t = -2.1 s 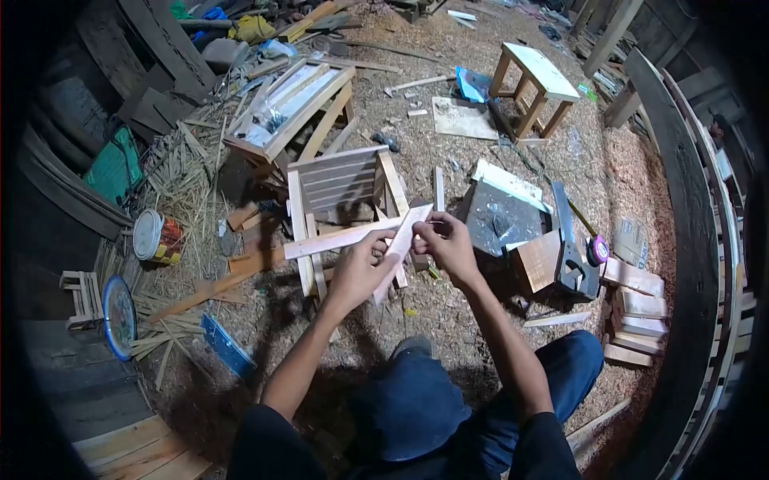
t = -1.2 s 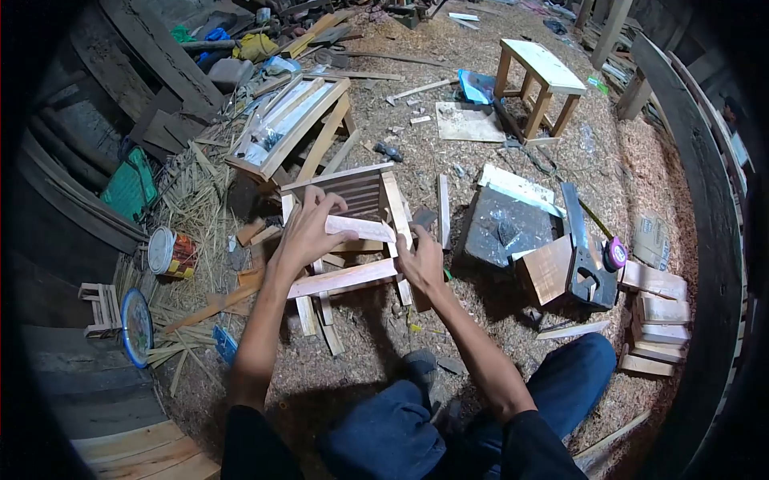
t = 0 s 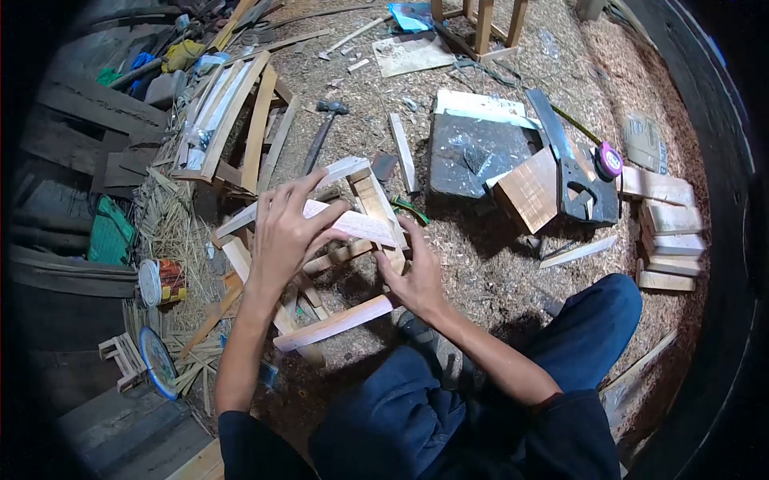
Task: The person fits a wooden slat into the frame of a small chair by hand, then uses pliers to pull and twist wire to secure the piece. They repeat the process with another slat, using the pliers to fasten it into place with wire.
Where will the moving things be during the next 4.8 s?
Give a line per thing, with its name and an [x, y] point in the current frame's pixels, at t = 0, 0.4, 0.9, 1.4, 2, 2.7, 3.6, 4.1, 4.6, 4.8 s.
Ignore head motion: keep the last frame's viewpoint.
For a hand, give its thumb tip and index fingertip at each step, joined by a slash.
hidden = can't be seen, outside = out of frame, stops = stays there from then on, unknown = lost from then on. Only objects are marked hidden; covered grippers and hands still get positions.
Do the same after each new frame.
small wooden chair frame with slatted seat: [324, 258] [327, 235] [343, 231] [347, 230] [347, 229] [312, 228] stops
left hand: [343, 237]/[341, 205] [339, 230]/[346, 196] [354, 239]/[356, 203] [359, 238]/[366, 206] [357, 236]/[364, 202] [283, 213]/[273, 201] [280, 211]/[268, 206] stops
right hand: [375, 257]/[400, 217] [381, 249]/[398, 203] [400, 247]/[404, 208] [397, 237]/[404, 210] stops

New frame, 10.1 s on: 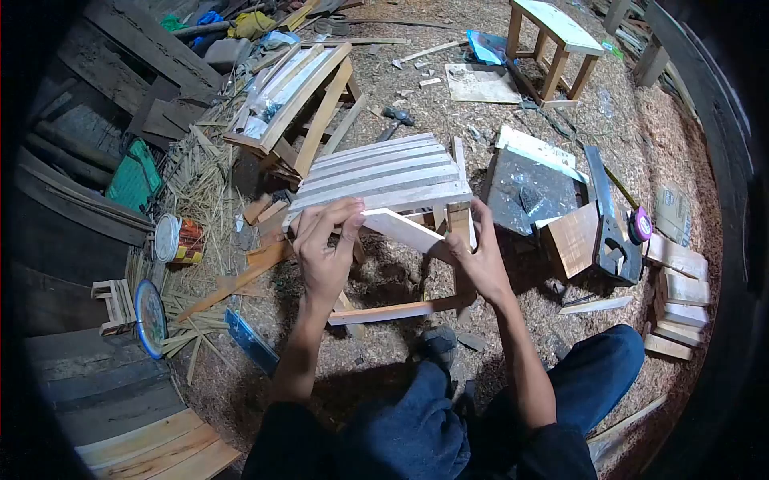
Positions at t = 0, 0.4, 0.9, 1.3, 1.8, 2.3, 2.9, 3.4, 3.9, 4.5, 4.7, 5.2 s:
short pale wooden slat with angled ends: [406, 233] [402, 202] [448, 228] [471, 233] [462, 242] [442, 228] [425, 222] [346, 229] [368, 231] stops
small wooden chair frame with slatted seat: [387, 238] [386, 240] [420, 279] [437, 284] [433, 290] [421, 273] [410, 277] [347, 287] [372, 274] stops
left hand: [361, 217]/[357, 209] [351, 175]/[346, 171] [407, 199]/[402, 201] [436, 203]/[428, 205] [417, 213]/[415, 213] [390, 203]/[388, 202] [351, 260]/[325, 223] [289, 277]/[264, 245] [372, 248]/[358, 219] [438, 237]/[434, 219] [430, 234]/[429, 218] [425, 235]/[430, 223]
right hand: [438, 238]/[478, 193] [458, 194]/[459, 186] [490, 218]/[481, 238] [511, 232]/[503, 255] [477, 196]/[473, 212] [480, 199]/[475, 200] [457, 222]/[469, 207] [374, 226]/[393, 206] [422, 211]/[435, 207] [477, 230]/[488, 229] [466, 240]/[479, 234] [445, 251]/[462, 235]

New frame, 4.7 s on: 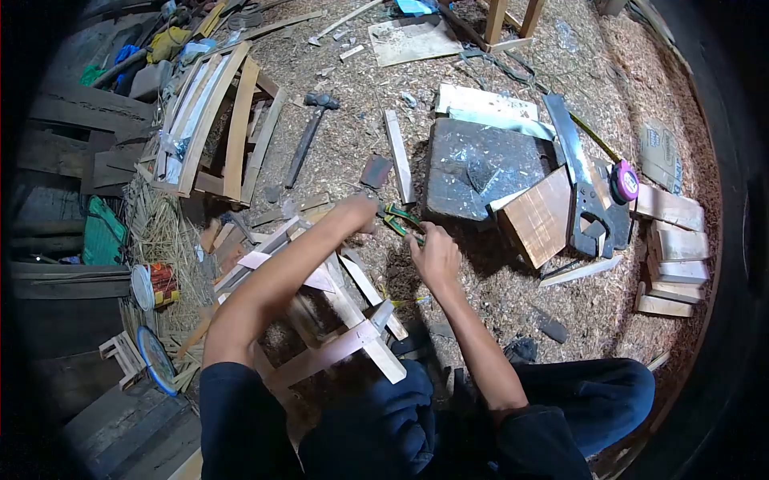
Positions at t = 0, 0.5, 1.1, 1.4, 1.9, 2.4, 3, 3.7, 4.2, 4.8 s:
pliers with green and yellow handles: [396, 217] [394, 225] [444, 190] [495, 165] [479, 164] [482, 164] [480, 166] [481, 169] [474, 168] [486, 179]
left hand: [373, 233]/[370, 214] [371, 231]/[376, 215] [412, 135]/[409, 127] [456, 147]/[459, 146] [463, 168]/[467, 154] [453, 184]/[461, 170] [459, 179]/[452, 177] [448, 182]/[452, 172] [447, 171]/[444, 175] [454, 171]/[452, 168]
right hand: [410, 239]/[425, 227] [395, 246]/[410, 226] [437, 228]/[460, 223] [475, 202]/[494, 203] [461, 198]/[489, 190] [464, 198]/[484, 197] [462, 202]/[480, 202] [459, 203]/[477, 202] [454, 201]/[470, 197] [468, 215]/[490, 212]

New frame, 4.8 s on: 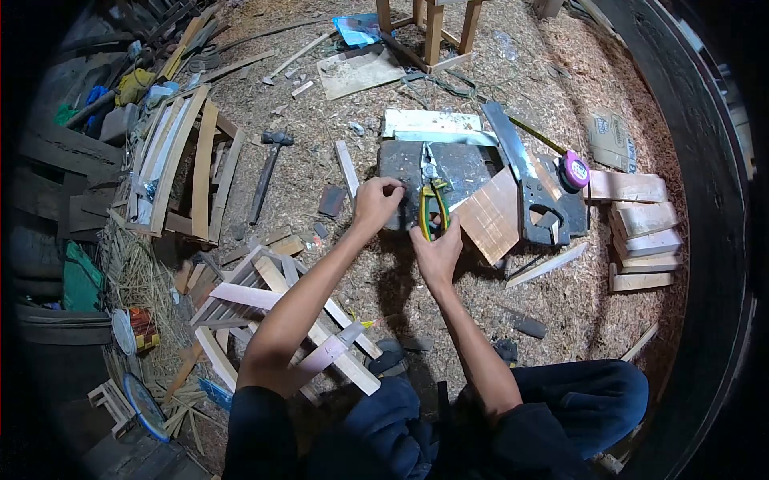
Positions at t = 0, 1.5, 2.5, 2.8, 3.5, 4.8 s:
pliers with green and yellow handles: [431, 191] [278, 281] [300, 284] [308, 249] [307, 263] [300, 274]
left hand: [400, 188]/[399, 185] [199, 296]/[200, 291] [207, 300]/[204, 294] [208, 298]/[204, 293] [206, 297]/[203, 295] [210, 295]/[211, 290]
right hand: [417, 226]/[438, 220] [295, 313]/[292, 287] [307, 309]/[302, 276] [299, 287]/[298, 264] [298, 300]/[312, 278] [304, 310]/[317, 282]

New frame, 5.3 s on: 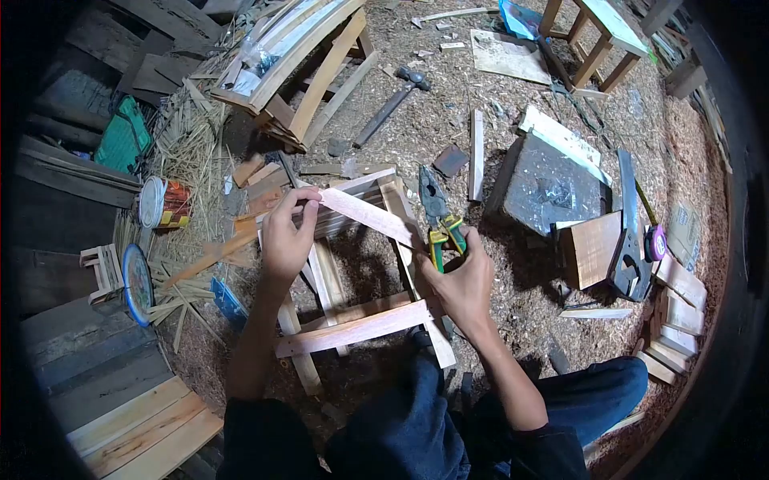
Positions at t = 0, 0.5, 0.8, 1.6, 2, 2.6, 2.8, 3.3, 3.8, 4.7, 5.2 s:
short pale wooden slat with angled ends: [371, 217] [361, 213] [371, 216] [368, 212] [369, 213] [363, 211] [357, 209] [354, 209] [356, 209] [377, 216] [382, 221]
pliers with green and yellow handles: [440, 222] [438, 223] [470, 218] [464, 224] [458, 229] [443, 244] [437, 248] [420, 247] [424, 241] [430, 238] [421, 241]
left hand: [314, 201]/[315, 196] [302, 198]/[305, 193] [340, 216]/[341, 209] [405, 242]/[405, 227] [402, 243]/[403, 224] [405, 244]/[400, 221] [403, 244]/[385, 215] [402, 249]/[379, 226] [396, 248]/[375, 230] [373, 177]/[370, 168] [376, 184]/[369, 184]
right hand: [425, 257]/[449, 237] [424, 259]/[445, 240] [445, 255]/[467, 240] [441, 261]/[462, 246] [440, 268]/[464, 245] [440, 282]/[465, 245] [437, 287]/[460, 248] [424, 282]/[447, 244] [422, 276]/[447, 247] [431, 276]/[450, 250] [425, 272]/[445, 235]

